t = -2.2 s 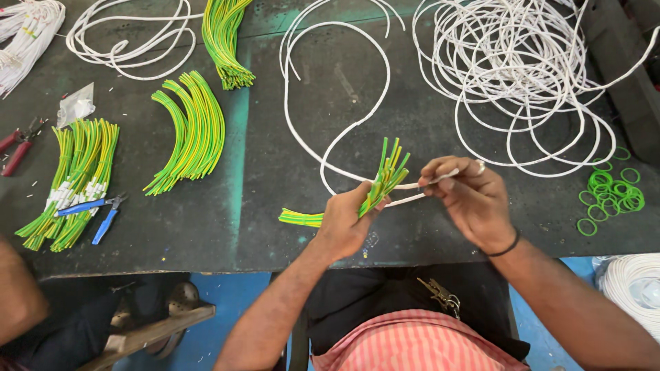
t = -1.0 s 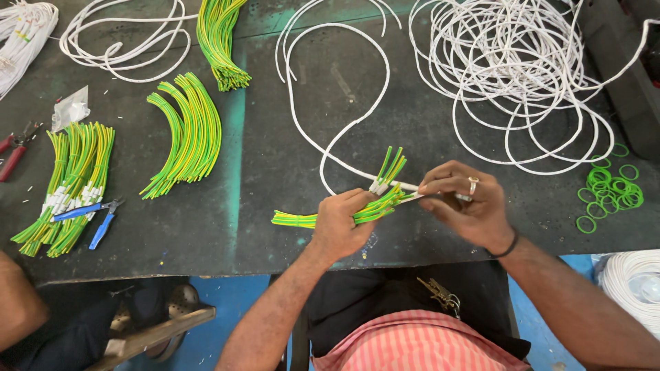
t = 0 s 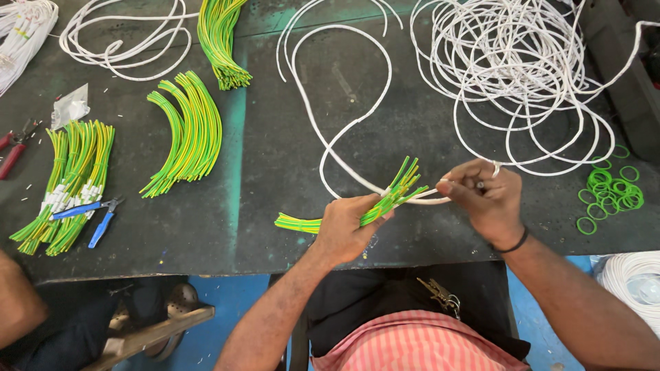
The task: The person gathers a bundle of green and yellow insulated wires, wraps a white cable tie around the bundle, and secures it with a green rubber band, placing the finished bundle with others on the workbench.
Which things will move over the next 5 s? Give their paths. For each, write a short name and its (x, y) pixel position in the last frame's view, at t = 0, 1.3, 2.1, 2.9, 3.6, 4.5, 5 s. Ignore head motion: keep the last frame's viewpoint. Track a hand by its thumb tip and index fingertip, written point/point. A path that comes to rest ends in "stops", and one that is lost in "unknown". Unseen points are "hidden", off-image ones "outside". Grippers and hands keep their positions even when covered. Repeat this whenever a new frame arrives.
green and yellow wire bundle: (371, 214) (376, 219) (375, 217) (378, 218) (396, 209) (397, 210) (366, 205)
long looped white tubing: (356, 121) (354, 121) (350, 122) (352, 120) (351, 121) (352, 120) (342, 127)
left hand: (390, 214)/(386, 207) (390, 222)/(395, 208) (390, 222)/(394, 211) (393, 222)/(396, 211) (396, 219)/(403, 193) (398, 220)/(401, 197) (375, 209)/(382, 199)
right hand: (442, 182)/(448, 178) (418, 210)/(431, 186) (454, 182)/(449, 166) (443, 191)/(440, 182) (450, 189)/(445, 180) (438, 194)/(437, 187) (503, 303)/(476, 291)

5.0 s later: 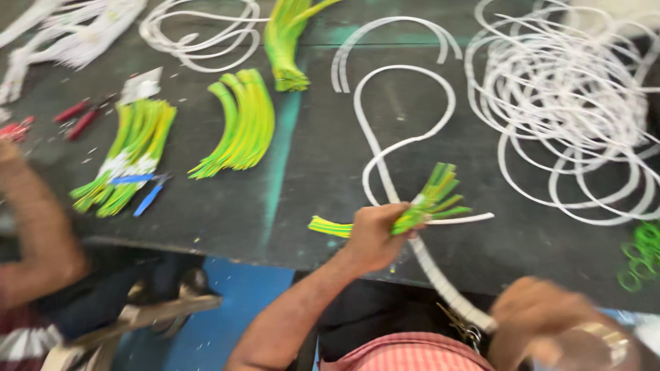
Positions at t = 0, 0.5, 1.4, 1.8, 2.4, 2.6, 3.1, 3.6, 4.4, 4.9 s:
long looped white tubing: (400, 144) (400, 152) (400, 166) stops
left hand: (412, 228)/(421, 219) (411, 226)/(412, 228) (424, 226)/(418, 228) (423, 235)/(428, 222) (424, 232)/(426, 228) (415, 222)/(421, 221) (406, 217)/(412, 213) (414, 225)/(417, 222) (418, 237)/(425, 226) (419, 232)/(418, 222)

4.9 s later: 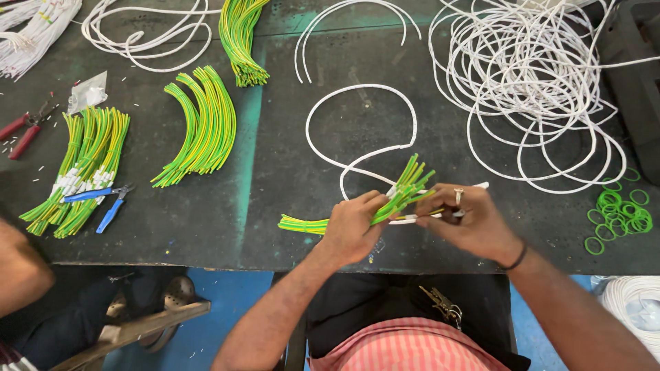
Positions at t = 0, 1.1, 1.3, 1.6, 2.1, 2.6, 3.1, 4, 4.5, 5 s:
right hand: (421, 220)/(420, 212) (443, 195)/(445, 188) (443, 197)/(444, 188) (446, 200)/(450, 190) (447, 211)/(450, 201) (456, 212)/(456, 201) (412, 228)/(406, 215) (442, 198)/(440, 186) (446, 198)/(443, 187) (432, 212)/(429, 200)

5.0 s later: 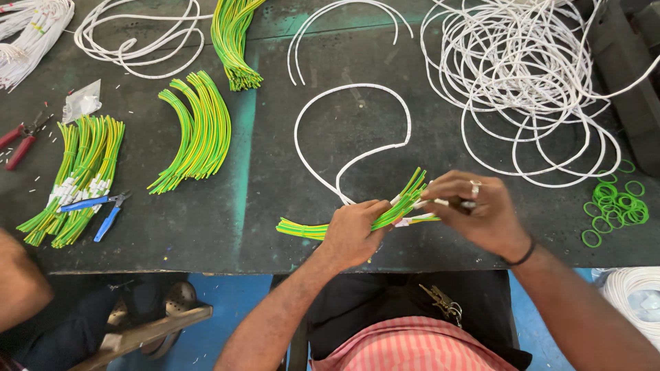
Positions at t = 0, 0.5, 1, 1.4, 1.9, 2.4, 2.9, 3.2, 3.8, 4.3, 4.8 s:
left hand: (394, 224)/(394, 216) (400, 224)/(398, 224) (401, 224)/(397, 225) (401, 225)/(396, 226) (396, 235)/(402, 226) (401, 224)/(403, 221) (400, 229)/(399, 225) stops
right hand: (428, 210)/(424, 199) (459, 189)/(456, 179) (438, 197)/(435, 189) (435, 201)/(431, 190) (420, 222)/(418, 211) (451, 191)/(446, 178) (437, 202)/(432, 191) (437, 204)/(433, 196) (439, 210)/(427, 207) (429, 205)/(430, 202) (414, 223)/(411, 212)

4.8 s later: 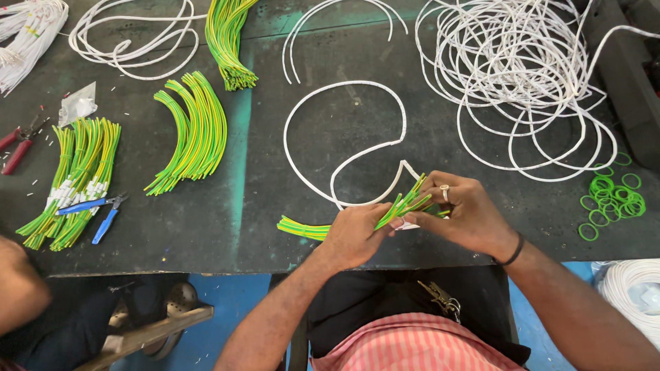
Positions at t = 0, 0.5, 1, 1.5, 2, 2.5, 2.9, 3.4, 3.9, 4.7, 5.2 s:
left hand: (400, 222)/(393, 222) (398, 217)/(402, 209) (397, 220)/(402, 212) (389, 211)/(389, 211) (395, 217)/(387, 220) (397, 219)/(387, 222) (396, 221)/(387, 223) (396, 220)/(392, 214) stops
right hand: (412, 219)/(408, 209) (460, 183)/(455, 169) (450, 170)/(450, 164) (475, 190)/(469, 182) (445, 194)/(439, 187) (448, 197)/(435, 193) (449, 198)/(435, 193) (436, 201)/(433, 183) (419, 212)/(419, 190) (447, 181)/(447, 172) (441, 191)/(429, 185)

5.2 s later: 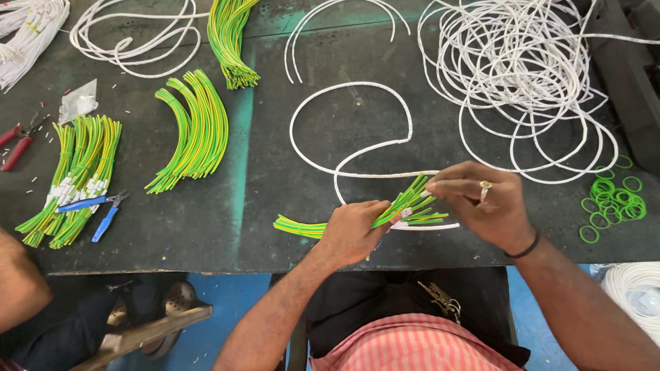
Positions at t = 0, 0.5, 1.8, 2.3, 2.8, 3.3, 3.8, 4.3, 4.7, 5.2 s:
green and yellow wire bundle: (378, 220) (380, 220) (389, 219) (390, 222) (372, 203) (376, 207) (377, 209) stops
left hand: (397, 219)/(391, 216) (396, 218)/(389, 216) (402, 232)/(401, 228) (405, 235)/(410, 217) (384, 207)/(383, 206) (389, 212)/(385, 205) (390, 214)/(389, 204) stops
right hand: (443, 193)/(432, 187) (442, 192)/(450, 191) (419, 185)/(407, 195) (400, 200)/(389, 190) (444, 187)/(441, 174) (430, 185)/(429, 177) (433, 183)/(431, 176) (414, 208)/(424, 189) (460, 179)/(456, 163) (434, 188)/(434, 178)

